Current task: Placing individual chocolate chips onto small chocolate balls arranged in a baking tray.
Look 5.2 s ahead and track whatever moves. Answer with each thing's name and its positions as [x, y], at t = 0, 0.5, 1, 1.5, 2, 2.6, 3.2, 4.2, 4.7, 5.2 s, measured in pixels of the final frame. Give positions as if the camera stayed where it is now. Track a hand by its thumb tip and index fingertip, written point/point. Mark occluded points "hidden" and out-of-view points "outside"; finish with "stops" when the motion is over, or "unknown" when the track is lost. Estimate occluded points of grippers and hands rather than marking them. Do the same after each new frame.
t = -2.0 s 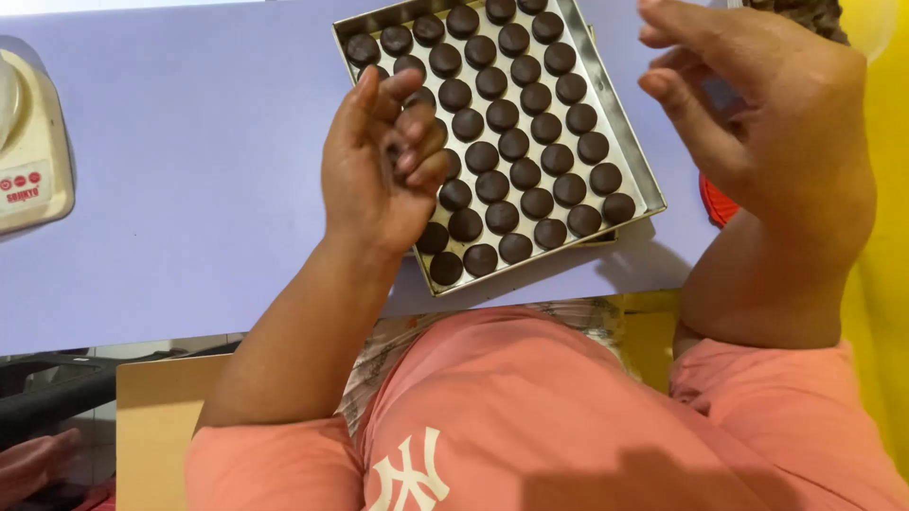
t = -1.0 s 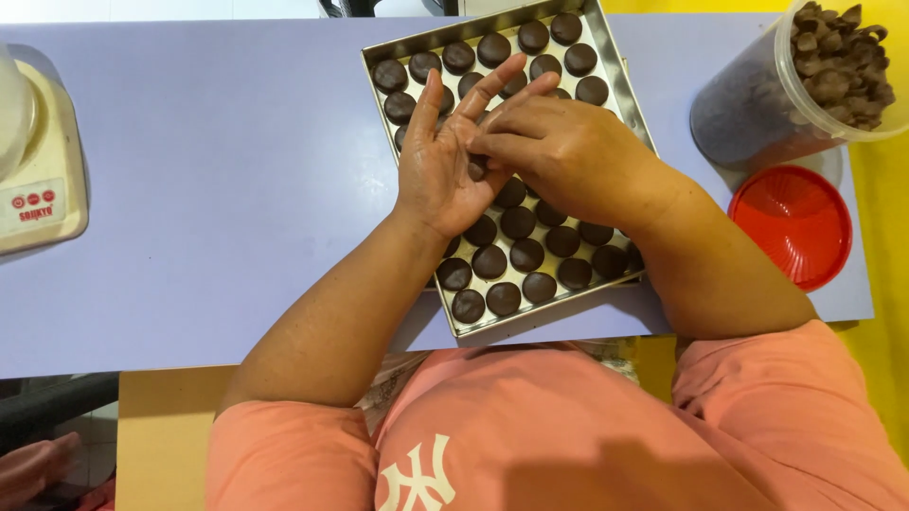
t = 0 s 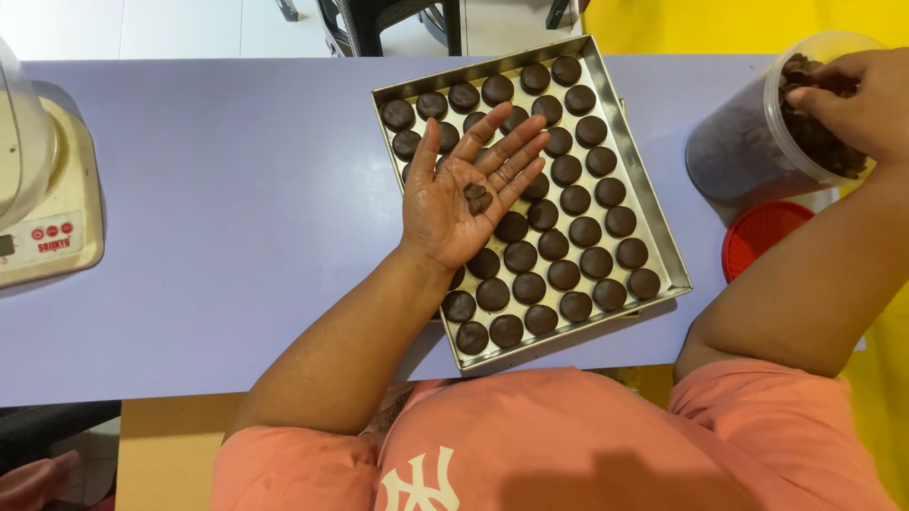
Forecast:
right hand: [789, 92]/[815, 75] [780, 93]/[813, 64] [798, 103]/[826, 75] [789, 104]/[820, 68] [787, 113]/[824, 73] [804, 120]/[833, 78] [784, 111]/[796, 79] [800, 106]/[810, 85] unknown

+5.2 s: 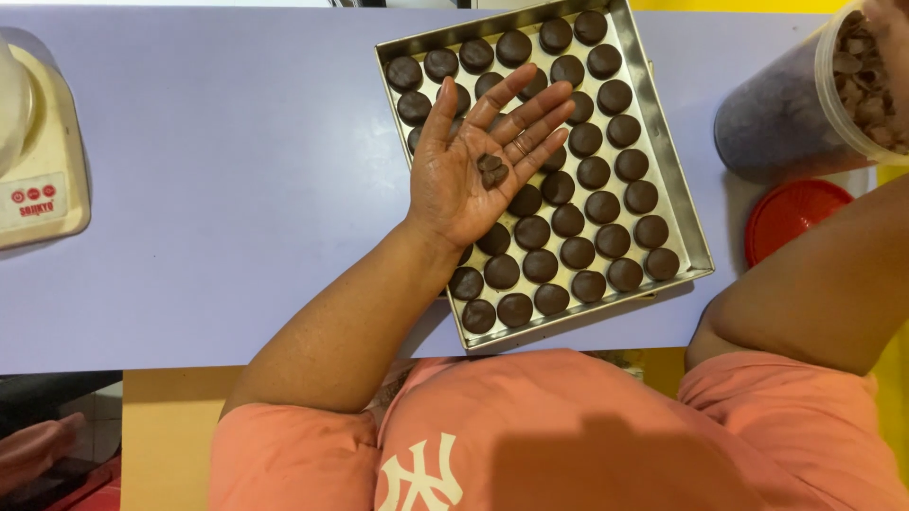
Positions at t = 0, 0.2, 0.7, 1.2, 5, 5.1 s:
handful of chocolate chips: [491, 170] [495, 171] [504, 164] [509, 160] [497, 151] [497, 152]
left hand: [450, 80]/[535, 74] [458, 78]/[543, 72] [498, 95]/[557, 87] [500, 97]/[550, 98] [460, 84]/[530, 75] [457, 82]/[531, 74]
right hand: [847, 4]/[827, 77] [640, 88]/[644, 85] [533, 157]/[529, 149] [546, 146]/[542, 135] [584, 88]/[569, 79] [562, 102]/[537, 103]

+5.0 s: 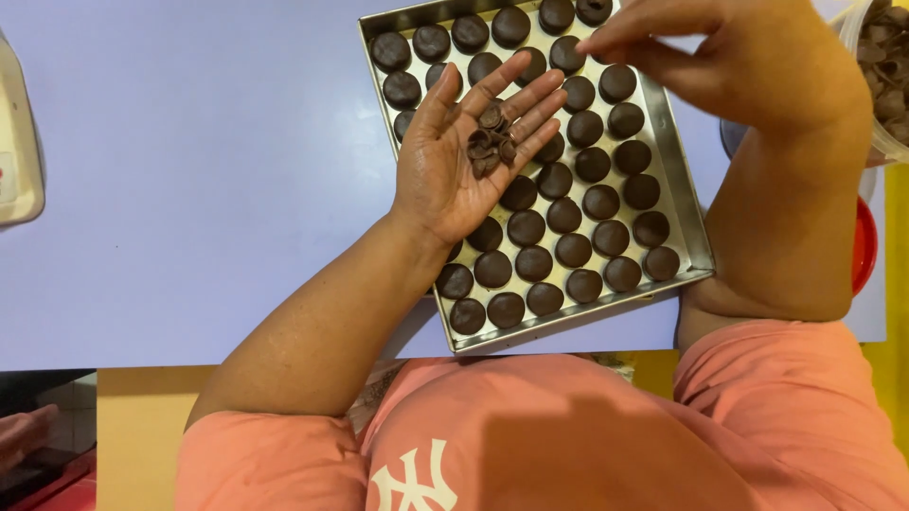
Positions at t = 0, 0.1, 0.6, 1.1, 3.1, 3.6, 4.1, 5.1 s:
handful of chocolate chips: [490, 143] [490, 145] [490, 149] [492, 154] [486, 152] [487, 151] [486, 149] [470, 139]
chocolate chip: hidden hidden hidden [506, 108] [500, 104] [499, 103] [494, 102] [563, 40]
left hand: [451, 68]/[528, 60] [448, 65]/[530, 58] [452, 59]/[544, 76] [489, 81]/[532, 88] [488, 77]/[542, 72] [484, 75]/[541, 72] [466, 68]/[534, 67] [430, 60]/[506, 52]
right hand: [587, 76]/[572, 66] [563, 91]/[535, 92] [517, 117]/[508, 112] [530, 105]/[521, 102] unknown

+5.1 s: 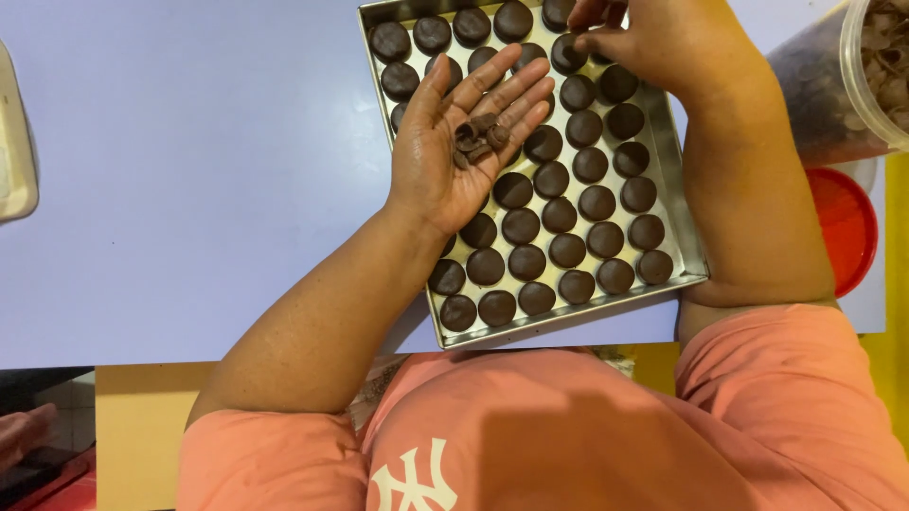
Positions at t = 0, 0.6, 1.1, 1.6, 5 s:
right hand: [589, 47]/[570, 37] [599, 36]/[577, 38] [595, 43]/[572, 44] [567, 45]/[554, 47] unknown

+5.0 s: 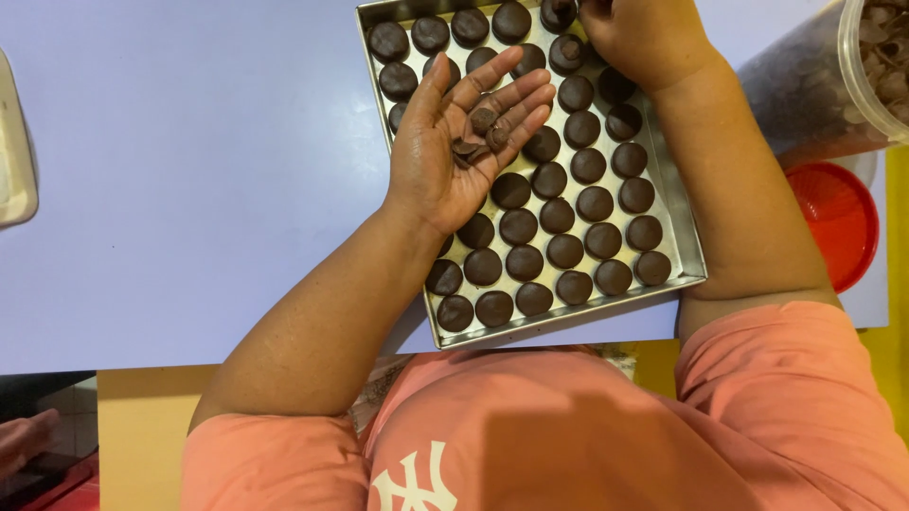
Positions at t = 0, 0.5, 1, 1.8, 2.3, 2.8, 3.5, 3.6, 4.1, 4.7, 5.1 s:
handful of chocolate chips: [480, 138] [477, 137] [481, 138] [484, 151] [477, 151] [448, 136] [452, 137] [453, 137] [455, 139] [463, 141] [461, 151]
chocolate chip: hidden hidden hidden hidden [510, 87] [541, 27] [522, 63] [522, 63] [522, 63] hidden hidden
chocolate chip: hidden hidden hidden hidden [491, 95] [438, 76] [444, 77] [445, 76] [448, 78] [461, 79] [476, 81]
left hand: [444, 54]/[518, 58] [440, 55]/[515, 56] [439, 54]/[519, 54] [456, 63]/[530, 86] [482, 85]/[503, 86] [417, 64]/[464, 49] [419, 58]/[471, 50] [419, 59]/[472, 50] [421, 59]/[477, 50] [425, 57]/[485, 52] [433, 55]/[506, 54]

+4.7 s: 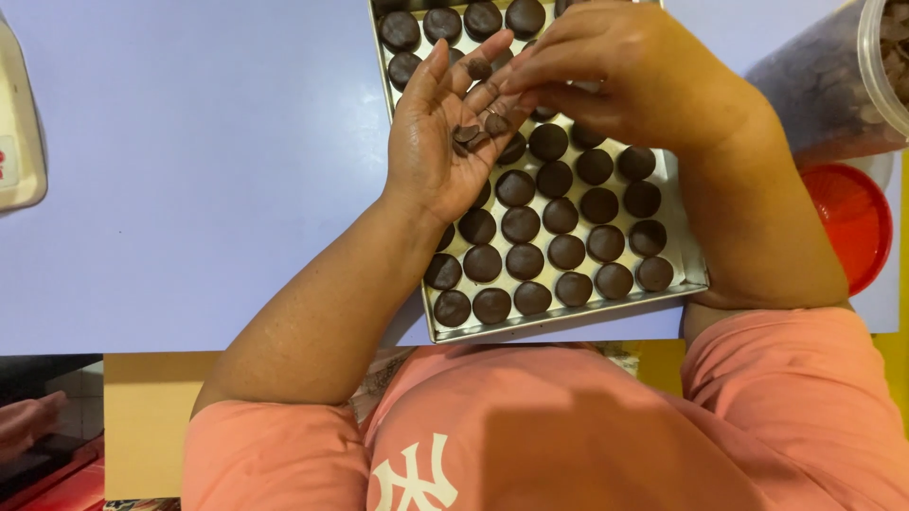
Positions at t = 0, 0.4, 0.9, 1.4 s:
chocolate chip: [479, 68] [494, 71] [494, 80] [510, 59]
left hand: [443, 45]/[506, 41] [452, 42]/[527, 44] [482, 52]/[505, 63] [498, 53]/[506, 58]
right hand: [522, 97]/[504, 81] [503, 126]/[478, 123] [512, 66]/[513, 65] [527, 49]/[526, 53]

